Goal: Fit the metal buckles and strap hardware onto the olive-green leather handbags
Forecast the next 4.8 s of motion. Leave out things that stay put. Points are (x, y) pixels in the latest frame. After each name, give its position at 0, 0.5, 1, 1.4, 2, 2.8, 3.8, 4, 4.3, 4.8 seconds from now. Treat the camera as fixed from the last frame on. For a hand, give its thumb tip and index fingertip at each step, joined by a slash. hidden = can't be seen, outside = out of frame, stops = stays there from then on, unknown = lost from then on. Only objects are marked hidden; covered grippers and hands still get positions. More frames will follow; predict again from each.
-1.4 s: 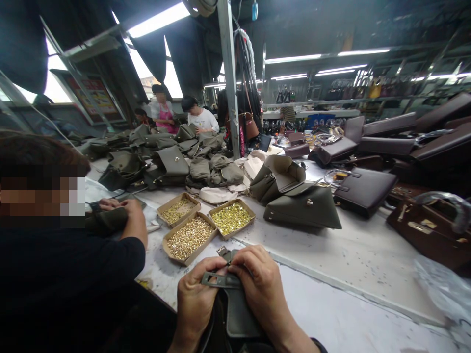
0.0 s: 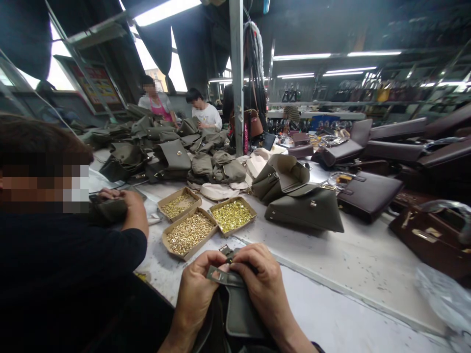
olive-green leather handbag: (235, 316) (235, 315) (233, 316) (232, 317) (234, 313) (233, 316) (227, 309) stops
left hand: (230, 264)/(225, 262) (229, 264)/(224, 260) (227, 267)/(226, 265) (221, 273)/(227, 273) (228, 270)/(232, 273) (226, 267)/(225, 266) (223, 262)/(224, 254) (223, 262)/(224, 254) (221, 262)/(217, 250) (224, 265)/(226, 256)
right hand: (236, 262)/(234, 268) (235, 262)/(233, 268) (234, 262)/(231, 269) (236, 266)/(233, 275) (243, 265)/(236, 275) (233, 265)/(231, 270) (228, 262)/(225, 266) (228, 263)/(224, 267) (227, 263)/(223, 266) (231, 261)/(227, 265)

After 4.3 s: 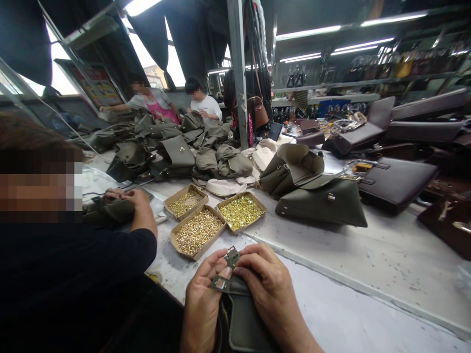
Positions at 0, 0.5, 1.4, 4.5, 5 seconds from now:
olive-green leather handbag: (240, 321) (242, 320) (242, 320) (268, 340) (270, 345)
left hand: (232, 266)/(227, 251) (236, 270)/(237, 258) (237, 273)/(239, 263) (236, 266)/(244, 264) (240, 286)/(264, 266)
right hand: (239, 267)/(235, 272) (243, 265)/(239, 270) (244, 267)/(240, 272) outside (291, 275)/(288, 279)

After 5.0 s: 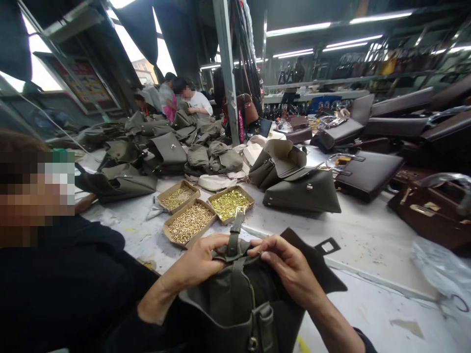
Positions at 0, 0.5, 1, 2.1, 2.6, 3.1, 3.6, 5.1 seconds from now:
olive-green leather handbag: (244, 304) (246, 299) (247, 298) (249, 306) (248, 301) (248, 298) (243, 299) (236, 297)
left hand: (223, 263)/(245, 246) (231, 242)/(231, 249) (229, 243)/(225, 247) (234, 253)/(236, 247) (232, 250)/(235, 246) (238, 247)/(238, 243) (235, 234)/(234, 241) (233, 240)/(235, 248)
right hand: (264, 249)/(262, 254) (245, 253)/(248, 258) (239, 256)/(242, 263) (241, 248)/(242, 249) (244, 237)/(246, 239) (247, 239)/(247, 237) (240, 249)/(240, 252) (237, 250)/(235, 250)

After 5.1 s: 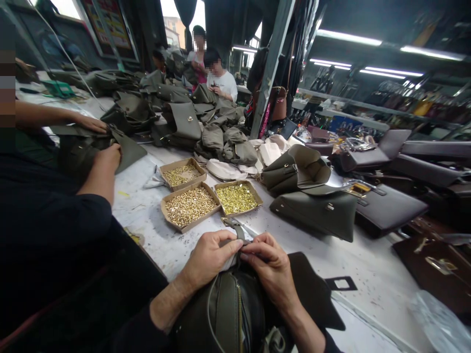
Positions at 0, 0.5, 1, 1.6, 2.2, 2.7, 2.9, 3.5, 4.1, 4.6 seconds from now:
olive-green leather handbag: (235, 309) (235, 308) (236, 310) (240, 308) (236, 315) (239, 313) (239, 312) (236, 317) (237, 323) (233, 321)
left hand: (242, 242)/(241, 251) (241, 242)/(239, 251) (241, 243)/(241, 251) (241, 242)/(240, 249) (242, 246)/(241, 246) (236, 245)/(234, 238) (236, 241)/(232, 234) (233, 242)/(227, 232) (229, 245)/(226, 237) (234, 251)/(225, 236)
right hand: (244, 255)/(244, 255) (246, 255)/(242, 255) (245, 254)/(243, 255) (243, 249)/(252, 253) (247, 252)/(249, 253) (247, 263)/(240, 259) (244, 276)/(237, 266) (234, 288)/(230, 267) (233, 246)/(230, 238) (233, 236)/(232, 237)

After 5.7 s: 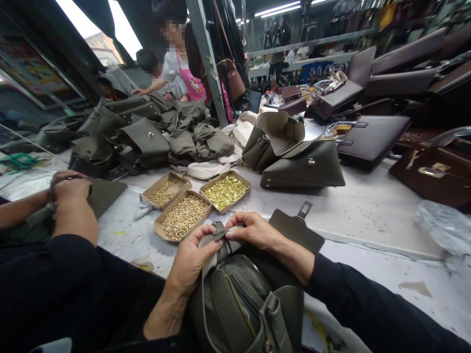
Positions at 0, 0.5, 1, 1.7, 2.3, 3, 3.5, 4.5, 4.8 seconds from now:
olive-green leather handbag: (247, 296) (246, 293) (241, 297) (248, 301) (247, 299) (241, 304) (244, 304) (238, 304) (237, 303)
left hand: (224, 240)/(215, 232) (224, 243)/(214, 230) (222, 242)/(211, 232) (221, 238)/(220, 230) (220, 239)/(216, 233) (214, 246)/(208, 238) (219, 245)/(219, 236) (219, 255)/(220, 246) (221, 243)/(222, 235)
right hand: (224, 239)/(227, 231) (226, 239)/(228, 232) (222, 238)/(227, 233) (224, 240)/(229, 230) (224, 241)/(227, 230) (218, 243)/(224, 233) (221, 239)/(226, 232) (228, 258)/(224, 273) (218, 250)/(211, 270)

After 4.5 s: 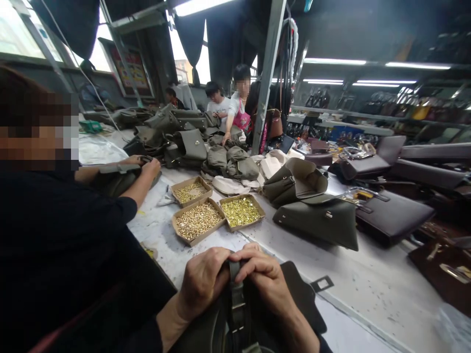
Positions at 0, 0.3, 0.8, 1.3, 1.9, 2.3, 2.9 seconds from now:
olive-green leather handbag: (239, 319) (244, 313) (243, 294) (225, 292) (228, 280) (233, 282) (234, 335)
small gold rivet: hidden hidden hidden hidden hidden (214, 208) (228, 252)
left hand: (229, 267)/(233, 258) (237, 255)/(241, 247) (235, 250)/(241, 244) (223, 274)/(227, 267) (220, 275)/(227, 266) (225, 275)/(232, 268) (221, 294)/(231, 288)
right hand: (242, 270)/(238, 281) (241, 258)/(235, 271) (248, 229)/(247, 232) (211, 225)/(211, 228) (210, 220)/(207, 219) (212, 207)/(215, 206) (222, 250)/(224, 248)

